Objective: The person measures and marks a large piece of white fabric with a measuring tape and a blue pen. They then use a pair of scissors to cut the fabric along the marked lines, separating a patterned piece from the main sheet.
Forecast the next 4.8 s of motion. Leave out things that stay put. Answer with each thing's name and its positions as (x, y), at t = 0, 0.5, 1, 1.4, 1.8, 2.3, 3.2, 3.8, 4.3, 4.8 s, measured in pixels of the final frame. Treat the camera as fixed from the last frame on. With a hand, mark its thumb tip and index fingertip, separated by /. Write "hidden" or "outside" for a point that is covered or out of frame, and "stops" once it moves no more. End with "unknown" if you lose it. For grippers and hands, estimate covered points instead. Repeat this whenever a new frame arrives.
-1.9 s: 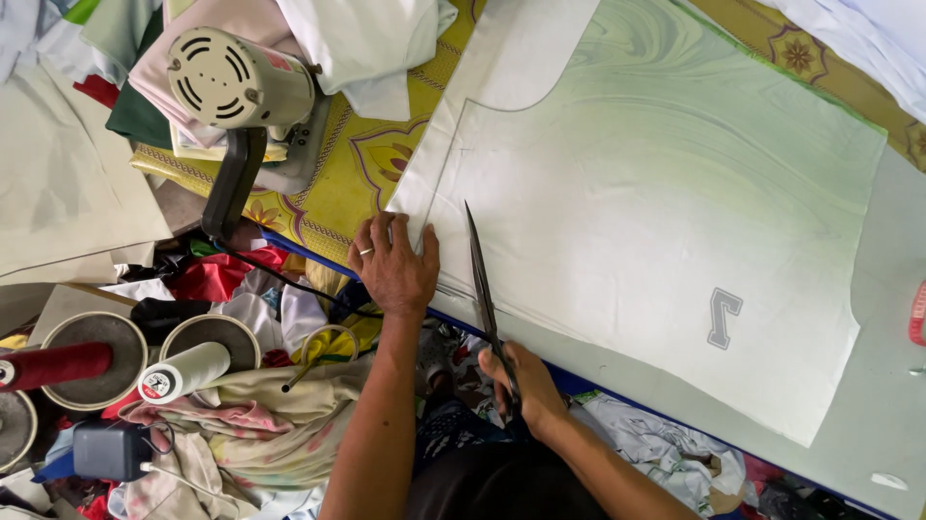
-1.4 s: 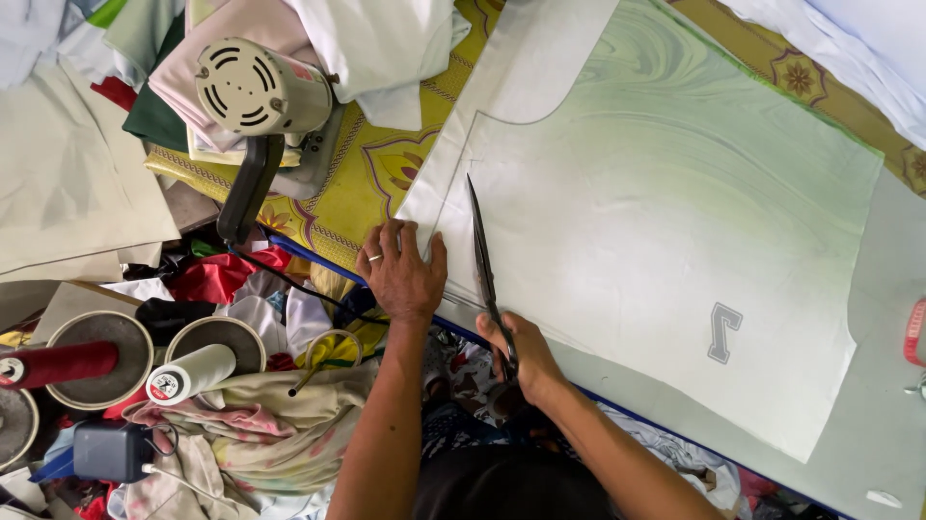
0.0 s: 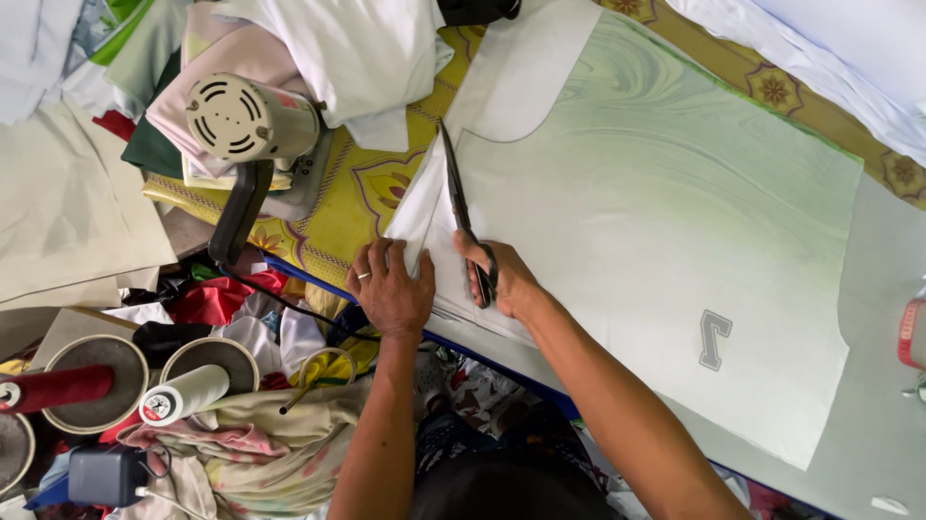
large black scissors: (466, 231) (558, 307) (870, 509) (879, 470) (881, 464) (881, 464) (881, 464) (887, 475) (739, 497) (587, 457)
green and white patterned fabric: (651, 238) (651, 238) (651, 238) (651, 238) (642, 237) (633, 204) (713, 227) (677, 228) stops
small white fabric scrap: (417, 238) (436, 267) (643, 437) hidden hidden hidden hidden hidden hidden hidden
left hand: (421, 254)/(404, 250) (409, 260)/(402, 252) (634, 435)/(636, 434) (786, 483)/(797, 466) (606, 363)/(601, 354) (606, 307)/(602, 294) (810, 355)/(799, 354) (670, 316)/(685, 295) (656, 343)/(655, 340) (656, 339)/(653, 338)
right hand: (452, 236)/(469, 270) (563, 334)/(578, 355) outside (892, 508)/(900, 486) (827, 422)/(823, 421) (816, 333)/(810, 310) outside/(921, 256) (874, 507)/(915, 496) (726, 498)/(717, 502) (583, 485)/(572, 504)

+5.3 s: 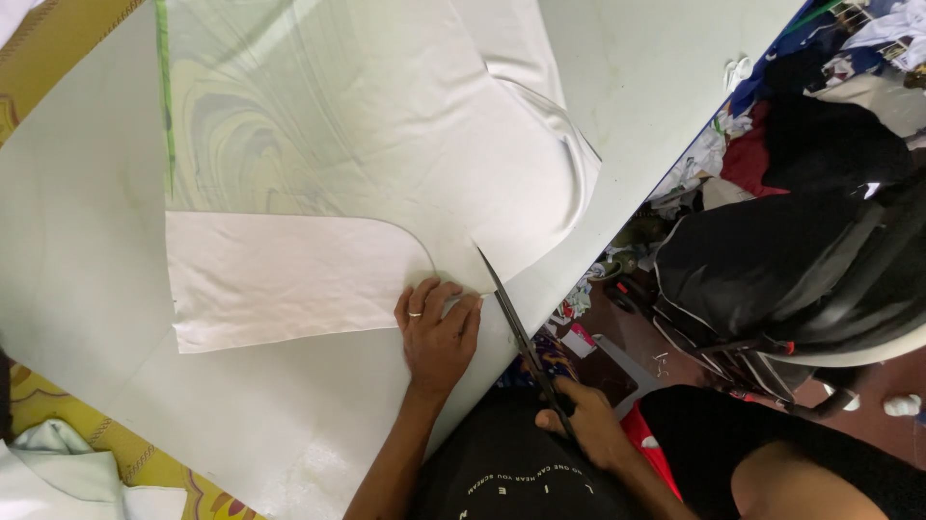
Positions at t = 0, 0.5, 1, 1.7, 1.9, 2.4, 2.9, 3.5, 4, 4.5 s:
large black scissors: (538, 368) (531, 367) (537, 360) (536, 355) (536, 354) (530, 348) (527, 327) (527, 293) (527, 266) (524, 242)
left hand: (476, 298)/(473, 300) (475, 302)/(474, 301) (470, 301)/(472, 302) (472, 301)/(473, 302) (472, 301)/(473, 301) (471, 301)/(473, 300) (471, 298)/(469, 302) (466, 299)/(469, 304) (460, 280)/(434, 269) (458, 278)/(431, 267)
right hand: (533, 414)/(564, 410) (525, 413)/(548, 409) (539, 414)/(536, 388) (536, 411)/(535, 375) (535, 410)/(546, 396) (527, 398)/(535, 383) (524, 376)/(536, 374) (536, 341)/(548, 343) (546, 311)/(578, 303) (554, 283)/(582, 267)

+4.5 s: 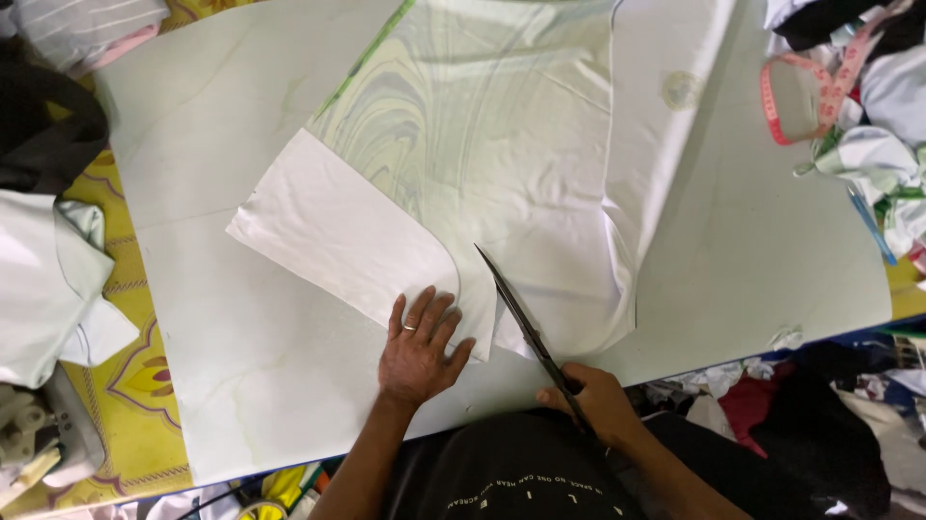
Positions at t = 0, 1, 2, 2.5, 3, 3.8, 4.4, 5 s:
large black scissors: (537, 344) (520, 288) (476, 242) (445, 214) (419, 188) (690, 233) (783, 248) (783, 248)
green and white patterned fabric: (528, 152) (528, 152) (528, 152) (528, 152) (528, 152) (528, 152) (577, 130) (489, 196)
long white fabric offcut: hidden hidden hidden hidden (342, 239) (340, 233) (787, 315) hidden
left hand: (472, 338)/(459, 314) (470, 335)/(456, 310) (470, 333)/(456, 308) (469, 332)/(455, 309) (469, 334)/(456, 311) (417, 318)/(416, 305) (652, 314)/(628, 263) (423, 409)/(387, 377)
right hand: (539, 395)/(569, 400) (536, 340)/(569, 337) (480, 285)/(519, 279) (448, 255)/(488, 248) (420, 224)/(466, 212) (658, 271)/(689, 283) (857, 308)/(904, 279) (685, 167)/(678, 152)

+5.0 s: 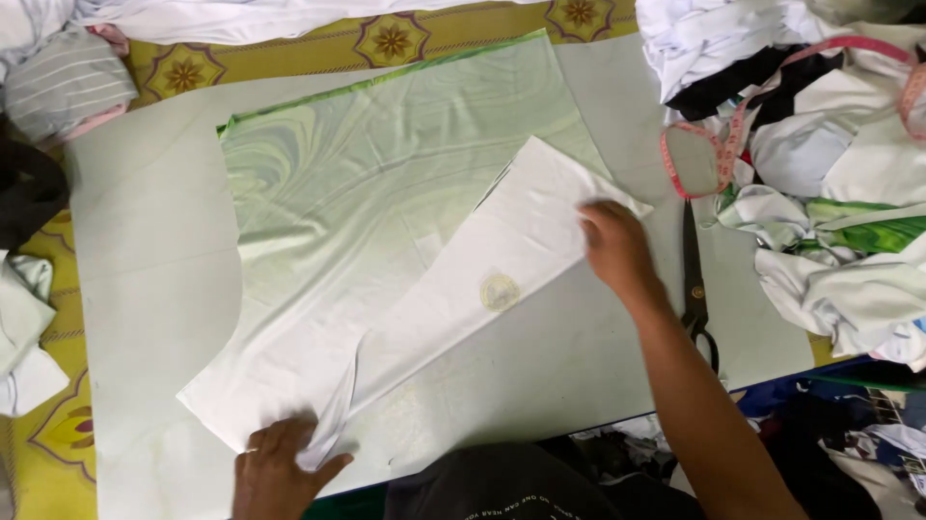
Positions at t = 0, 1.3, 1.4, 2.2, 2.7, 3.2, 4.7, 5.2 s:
green and white patterned fabric: (405, 246) (427, 116) (350, 180) (352, 306) (352, 254) (320, 287) (345, 292) (345, 292)
left hand: (346, 457)/(313, 422) outside outside (145, 463)/(154, 439) (275, 317)/(238, 299) (231, 335)/(203, 290) unknown

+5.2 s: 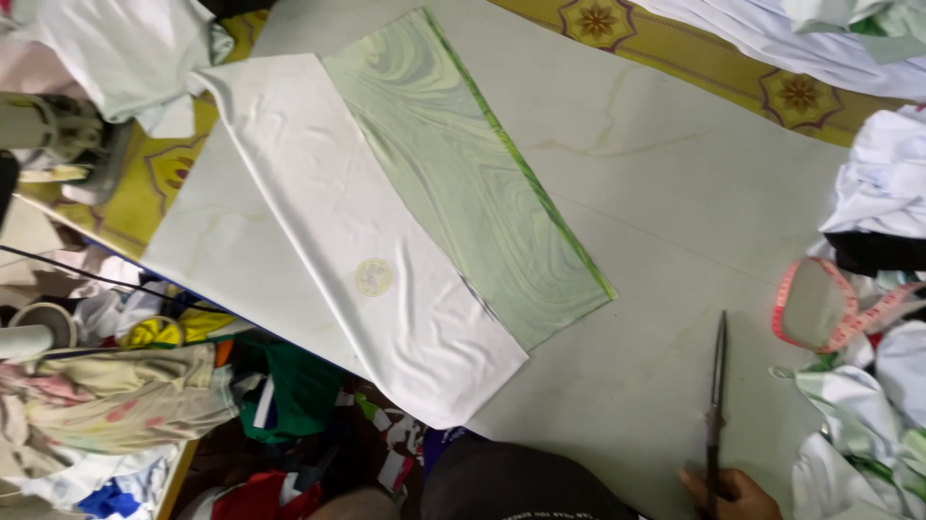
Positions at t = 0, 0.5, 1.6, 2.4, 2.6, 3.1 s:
large black scissors: (713, 430) (683, 445) (605, 383) (612, 384) (594, 354) (582, 331)
right hand: (683, 473)/(695, 488) (669, 515)/(682, 509) (606, 447)/(644, 440) (605, 440)/(649, 439) (588, 411)/(633, 411) (575, 382)/(613, 385)

